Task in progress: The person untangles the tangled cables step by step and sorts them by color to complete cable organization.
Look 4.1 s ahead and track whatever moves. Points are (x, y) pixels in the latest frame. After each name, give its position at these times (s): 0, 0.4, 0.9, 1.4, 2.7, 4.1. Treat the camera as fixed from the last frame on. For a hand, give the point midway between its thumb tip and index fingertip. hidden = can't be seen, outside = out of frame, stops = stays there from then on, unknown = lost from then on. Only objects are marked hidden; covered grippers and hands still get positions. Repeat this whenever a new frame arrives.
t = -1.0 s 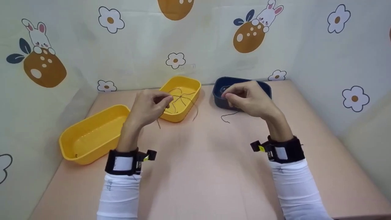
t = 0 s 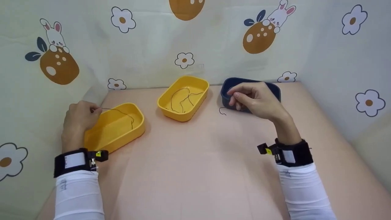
thin black cable: (112, 109) (119, 114) (108, 125) stops
thin black cable: (227, 108) (226, 107) (229, 112) (236, 111) (194, 98) (114, 107)
left hand: (98, 112) (115, 111) (203, 104) (214, 106) (153, 98) (86, 131)
right hand: (228, 98) (227, 97) (223, 96) (227, 93) (230, 105) (141, 115)

